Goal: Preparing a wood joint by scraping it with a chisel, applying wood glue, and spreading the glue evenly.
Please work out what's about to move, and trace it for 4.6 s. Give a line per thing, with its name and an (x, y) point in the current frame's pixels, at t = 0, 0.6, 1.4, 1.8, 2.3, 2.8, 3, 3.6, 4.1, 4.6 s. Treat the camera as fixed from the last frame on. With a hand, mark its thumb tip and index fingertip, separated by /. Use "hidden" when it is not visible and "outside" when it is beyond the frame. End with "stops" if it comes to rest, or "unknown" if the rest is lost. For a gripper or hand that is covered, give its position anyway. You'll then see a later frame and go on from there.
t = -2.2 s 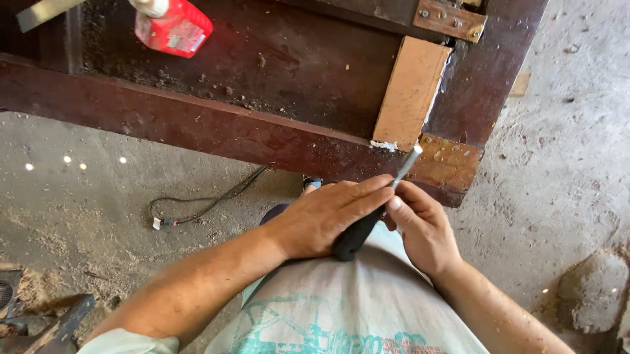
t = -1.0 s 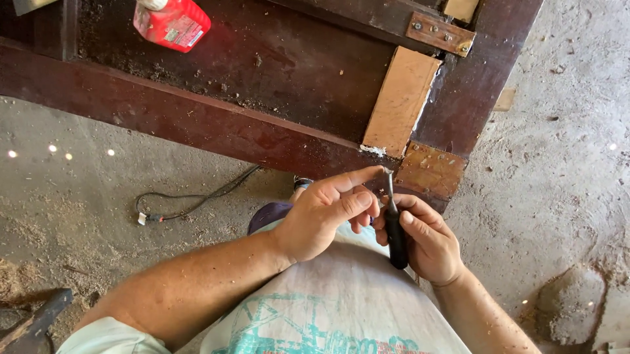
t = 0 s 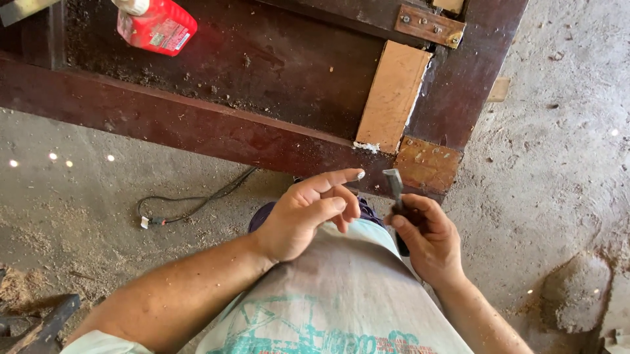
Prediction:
black-handled chisel: (399, 210) (420, 201) (422, 199) stops
left hand: (341, 203)/(359, 172) (380, 213)/(371, 152) (382, 212)/(370, 144) (384, 209)/(371, 146) (381, 203)/(373, 146) (384, 202)/(377, 145) (384, 201)/(375, 148) (387, 193)/(381, 145) (391, 195)/(375, 152) (394, 197)/(386, 151)
right hand: (396, 222)/(402, 202) (417, 207)/(427, 189) (420, 202)/(426, 184) stops

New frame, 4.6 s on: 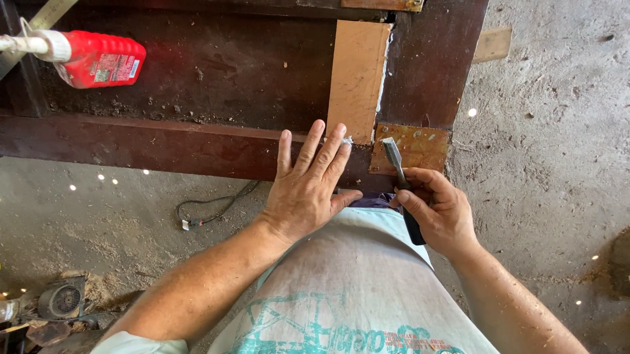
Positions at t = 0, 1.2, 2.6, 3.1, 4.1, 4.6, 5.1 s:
left hand: (365, 195)/(350, 146) (363, 195)/(349, 154) (368, 194)/(358, 148) (356, 187)/(344, 137) (347, 196)/(329, 140) stops

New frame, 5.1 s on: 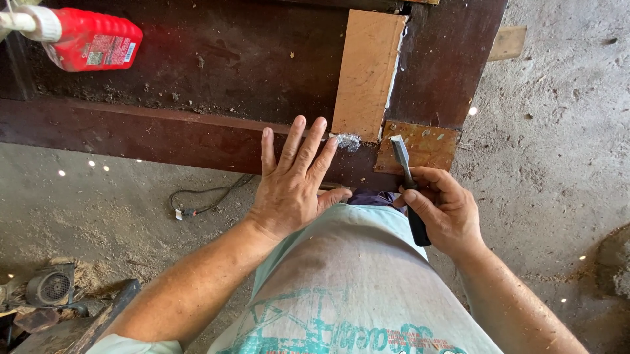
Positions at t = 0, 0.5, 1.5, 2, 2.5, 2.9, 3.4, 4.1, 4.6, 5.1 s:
black-handled chisel: (411, 189) (410, 189) (411, 189) (411, 190) (411, 190) (411, 189) (407, 191) (371, 193) (362, 163) (365, 161)
left hand: (353, 195)/(337, 139) (366, 197)/(352, 141) (354, 197)/(337, 154) (342, 192)/(322, 141) (343, 183)/(323, 133) (355, 175)/(328, 131) (357, 183)/(328, 134) (332, 177)/(324, 135) (324, 177)/(320, 136) (325, 178)/(321, 133)
right hand: (407, 194)/(410, 171) (408, 192)/(412, 171) (409, 191)/(411, 170) (408, 193)/(411, 171) (406, 195)/(410, 172) (406, 195)/(410, 172) (404, 196)/(408, 174) (366, 203)/(359, 177) (358, 175)/(351, 158) (367, 171)/(350, 152)

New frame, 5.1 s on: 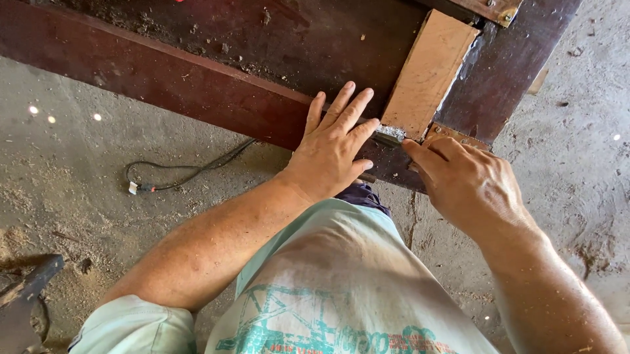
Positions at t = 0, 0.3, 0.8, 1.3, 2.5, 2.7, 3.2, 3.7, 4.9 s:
black-handled chisel: (421, 154) (424, 154) (434, 156) (442, 158) (449, 215) (449, 216) (450, 215) (452, 213) (439, 212)
left hand: (371, 166)/(379, 120) (370, 166)/(380, 122) (370, 167)/(379, 122) (369, 168)/(380, 123) (387, 163)/(382, 126) (388, 163)/(382, 125) (389, 159)/(381, 121) (395, 143)/(395, 113) (392, 204)/(411, 178)
right hand: (420, 164)/(406, 143) (423, 165)/(409, 142) (436, 172)/(420, 148) (448, 176)/(428, 150) (460, 211)/(439, 196) (461, 212)/(440, 199) (459, 211)/(441, 199) (462, 208)/(439, 194) (425, 220)/(432, 194)

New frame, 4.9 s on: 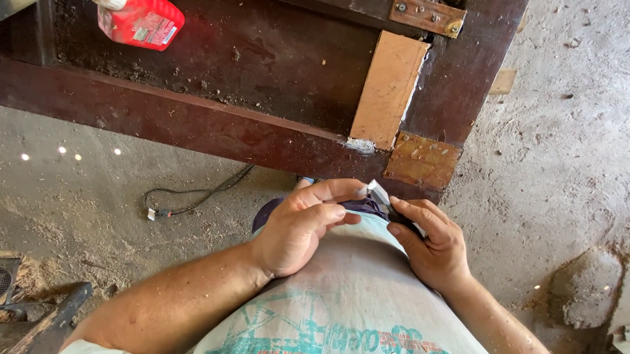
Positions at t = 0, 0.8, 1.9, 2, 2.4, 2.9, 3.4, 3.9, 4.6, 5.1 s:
black-handled chisel: (403, 217) (387, 235) (376, 239) (376, 239) (377, 238) (388, 228) (386, 228) (386, 224) (390, 219) (394, 222)
left hand: (344, 213)/(365, 188) (340, 213)/(361, 198) (323, 214)/(339, 216) (324, 215)/(339, 221) (321, 218)/(326, 232) (328, 195)/(349, 188) (329, 194)/(352, 187) (322, 191)/(351, 191) (317, 192)/(345, 199) (318, 185)/(352, 188)
right hand: (391, 226)/(394, 201) (392, 244)/(379, 220) (380, 248)/(365, 226) (377, 249)/(365, 228) (380, 246)/(366, 225) (394, 228)/(374, 218) (387, 232)/(375, 214) (380, 232)/(378, 209) (384, 227)/(384, 204) (386, 228)/(386, 206)

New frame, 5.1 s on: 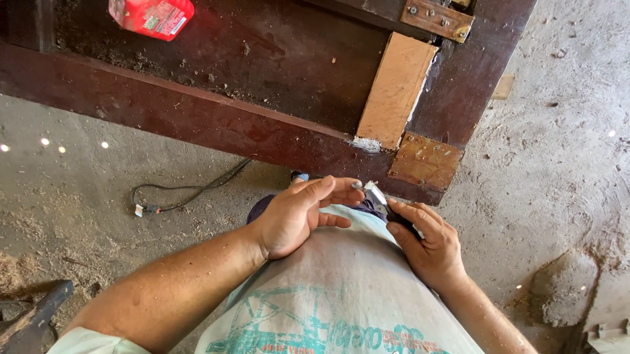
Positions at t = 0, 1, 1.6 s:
left hand: (330, 180)/(360, 185) (323, 184)/(349, 185) (319, 192)/(353, 191)

